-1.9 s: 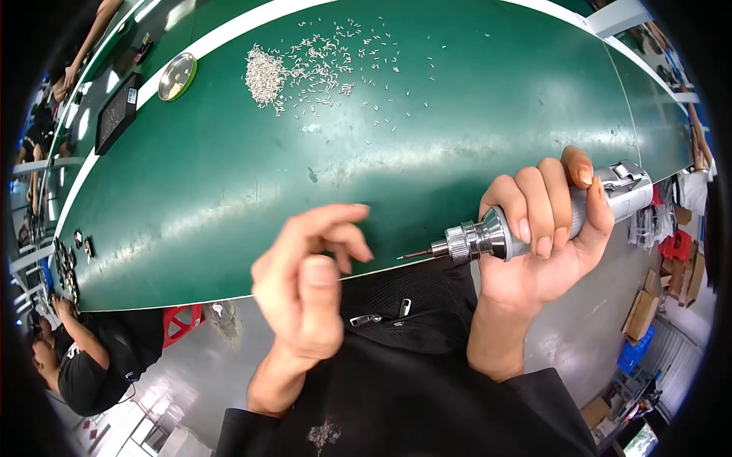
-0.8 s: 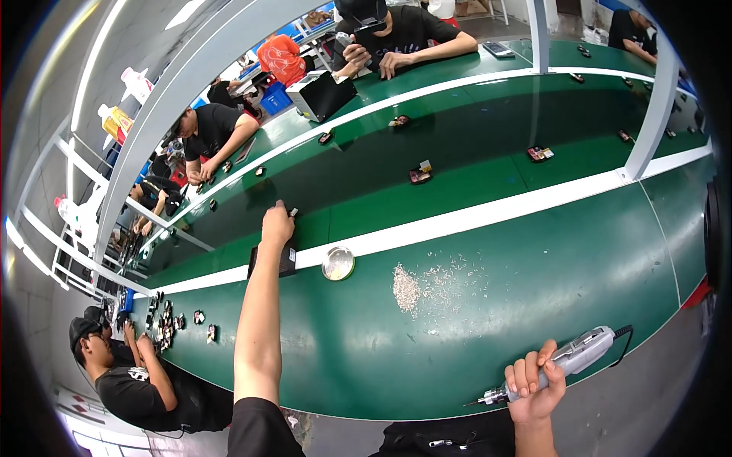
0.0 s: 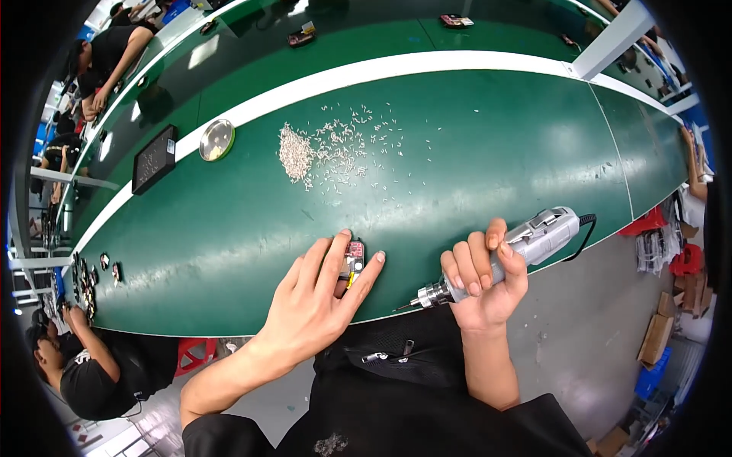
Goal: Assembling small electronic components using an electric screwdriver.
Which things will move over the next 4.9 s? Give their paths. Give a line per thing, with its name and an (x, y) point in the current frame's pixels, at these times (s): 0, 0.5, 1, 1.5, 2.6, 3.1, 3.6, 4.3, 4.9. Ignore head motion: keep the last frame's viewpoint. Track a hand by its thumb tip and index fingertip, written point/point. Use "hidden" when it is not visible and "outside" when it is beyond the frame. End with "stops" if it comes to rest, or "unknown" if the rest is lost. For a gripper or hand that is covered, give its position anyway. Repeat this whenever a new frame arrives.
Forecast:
silver electric screwdriver: (503, 258) (493, 277) (481, 297) (463, 312) (497, 266) (473, 281) (530, 271) (520, 248) (525, 249)
small black circuit board module: (351, 265) (357, 258) (376, 266) (411, 290) (421, 296) (423, 292) (374, 288) (128, 252) (128, 252)
left hand: (336, 282)/(377, 252) (340, 277)/(355, 253) (361, 277)/(367, 255) (392, 305)/(402, 281) (385, 317)/(399, 287) (392, 321)/(399, 290) (345, 305)/(350, 280) (273, 168)/(273, 153) (272, 164)/(276, 155)

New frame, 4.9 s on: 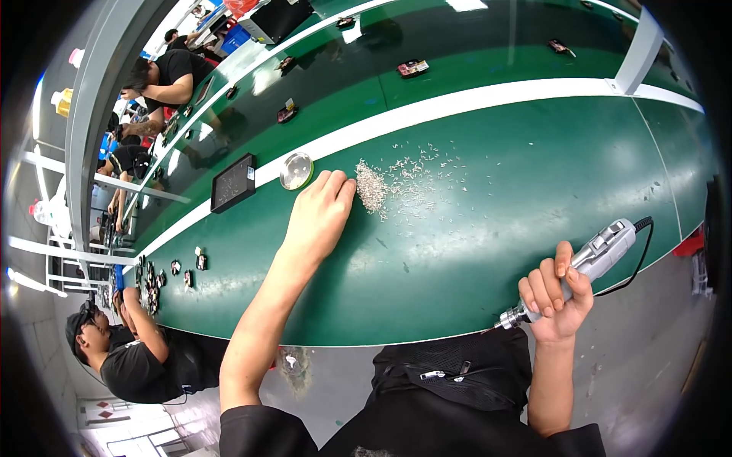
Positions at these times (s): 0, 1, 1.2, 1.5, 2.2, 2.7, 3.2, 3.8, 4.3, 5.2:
silver electric screwdriver: (572, 274) (553, 307) (553, 309) (553, 307) (557, 304) (556, 283) (550, 287) (552, 286) (552, 302) (508, 335)
small black circuit board module: (286, 112) (286, 112) (286, 112) (286, 112) (286, 112) (286, 112) (277, 116) (269, 119) (415, 280) (441, 295)
tiny silver screw: hidden (442, 338) (441, 340) (445, 339) (457, 331) (463, 321) (447, 321) (452, 324) hidden hidden
left hand: (345, 193)/(349, 185) (431, 335)/(438, 337) (433, 336)/(444, 342) (438, 336)/(448, 341) (455, 328)/(450, 327) (451, 306)/(446, 278) (254, 134)/(235, 133) (278, 132)/(272, 113) (394, 307)/(414, 285) (431, 304)/(438, 286)
right hand: (572, 268)/(565, 273) (599, 280)/(587, 279) (597, 281)/(585, 279) (599, 281)/(588, 276) (595, 280)/(580, 278) (583, 259)/(575, 264) (543, 278)/(536, 280) (541, 277)/(537, 278) (538, 299)/(530, 301) (490, 335)/(483, 337)

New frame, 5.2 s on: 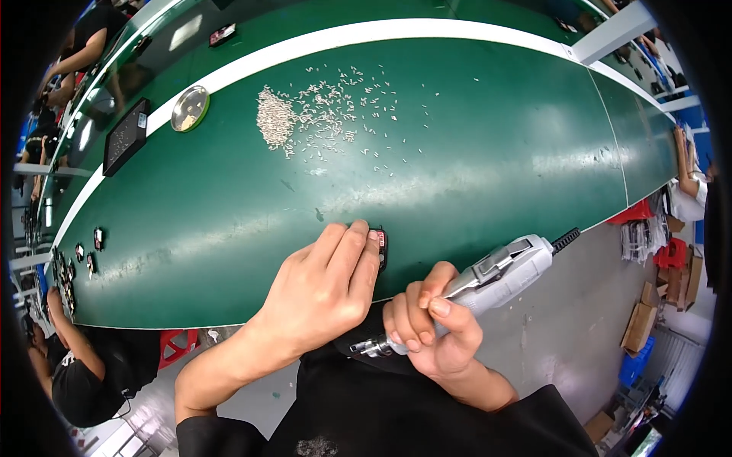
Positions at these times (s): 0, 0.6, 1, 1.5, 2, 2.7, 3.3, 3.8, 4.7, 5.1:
silver electric screwdriver: (463, 295) (481, 287) (524, 252) (513, 242) (505, 239) (576, 241) (523, 228) stops
small black circuit board module: (375, 248) (397, 271) (400, 275) (402, 277) (400, 279) (335, 263) (96, 258) stops
left hand: (357, 259)/(364, 236) (373, 286)/(384, 262) (365, 292)/(383, 265) (367, 291)/(388, 263) (359, 297)/(381, 265) (306, 282)/(304, 252) (265, 165)/(263, 150) (265, 157)/(263, 151) (279, 166)/(279, 154) (279, 161)/(281, 151)
right hand: (440, 297)/(431, 299) (462, 295)/(455, 288) (547, 240)/(521, 234) (542, 220)/(514, 223) (469, 243)/(472, 241) (592, 263)/(581, 251) (525, 223)/(517, 227) stops

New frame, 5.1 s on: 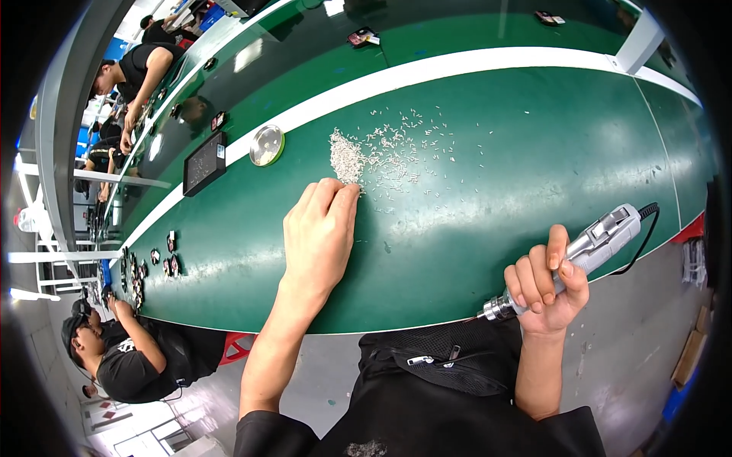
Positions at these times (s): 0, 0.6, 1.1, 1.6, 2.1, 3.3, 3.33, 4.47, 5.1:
silver electric screwdriver: (564, 264) (562, 264) (557, 269) (552, 312) (560, 314) (551, 290) (551, 291) (559, 253) (565, 262)
small black circuit board module: (217, 120) (217, 120) (217, 120) (217, 120) (217, 120) (217, 120) (217, 120) (217, 120) (167, 165)
tiny silver screw: hidden hidden hidden (419, 303) (429, 306) (428, 300) (428, 300) (462, 288) (453, 299)
left hand: (352, 198)/(353, 190) (311, 224)/(312, 231) (311, 242)/(326, 248) (406, 300)/(424, 309) (415, 300)/(432, 309) (413, 296)/(432, 303) (413, 296)/(432, 303) (184, 192)/(184, 185) (176, 161)/(166, 157)

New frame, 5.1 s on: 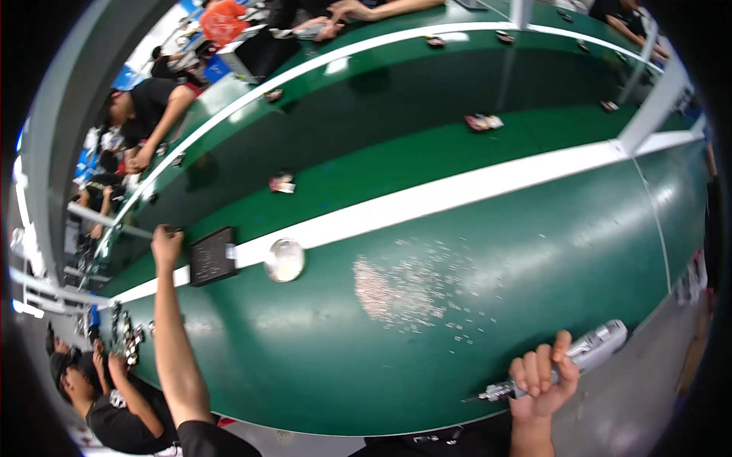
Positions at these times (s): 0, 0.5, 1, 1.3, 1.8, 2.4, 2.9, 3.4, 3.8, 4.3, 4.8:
silver electric screwdriver: (558, 364) (556, 371) (528, 407) (504, 418) (498, 415) (504, 417) (532, 404) (523, 398) (516, 409) (536, 427) (565, 355)
small black circuit board module: (173, 231) (418, 397) (436, 383) (440, 382) (456, 389) (458, 393) (459, 394) (460, 394) (459, 393) (443, 403) hidden
tiny silver screw: (464, 400) (465, 404) (435, 443) hidden hidden hidden (456, 408) (453, 404) hidden hidden hidden
left hand: (181, 228)/(172, 220) (390, 394)/(412, 366) (424, 388)/(436, 378) (430, 385)/(438, 380) (440, 406)/(448, 387) (440, 411)/(450, 394) (435, 414)/(448, 394) (436, 416)/(447, 396) (438, 417)/(448, 398) (422, 416)/(435, 397) (297, 334)/(275, 311)
right hand: (567, 355)/(560, 355) (565, 359)/(557, 360) (535, 396)/(527, 400) (490, 415)/(486, 414) (467, 419)/(464, 415) (475, 424)/(474, 418) (555, 392)/(534, 391) (541, 387)/(523, 388) (474, 417)/(485, 404) outside/(492, 446) (575, 340)/(569, 339)

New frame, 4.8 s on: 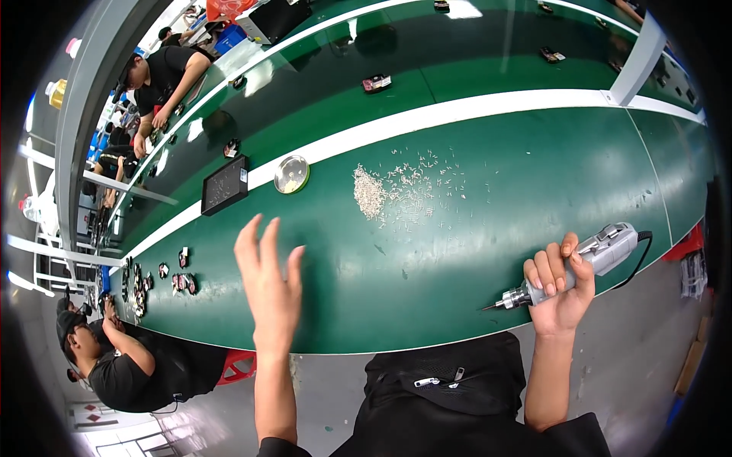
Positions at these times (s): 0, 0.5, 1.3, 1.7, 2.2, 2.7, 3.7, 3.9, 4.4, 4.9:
silver electric screwdriver: (567, 271) (572, 271) (573, 270) (575, 271) (576, 271) (576, 269) (545, 299) (530, 322) (531, 323) hidden
tiny silver screw: hidden hidden hidden hidden hidden hidden (406, 328) (422, 355) (426, 350) (434, 348)
left hand: (293, 250)/(272, 223) (366, 169)/(370, 164) (364, 163)/(367, 158) (359, 165)/(363, 159) (362, 166)/(366, 160) (354, 165)/(363, 160) (402, 328)/(400, 328) (413, 347)/(419, 351) (417, 346)/(430, 356) (430, 344)/(436, 353)
right hand: (576, 254)/(570, 253) (571, 262)/(565, 261) (571, 259)/(566, 256) (573, 259)/(568, 256) (574, 260)/(568, 257) (574, 258)/(569, 255) (577, 277)/(573, 273) (570, 307)/(564, 296) (574, 306)/(568, 295) unknown

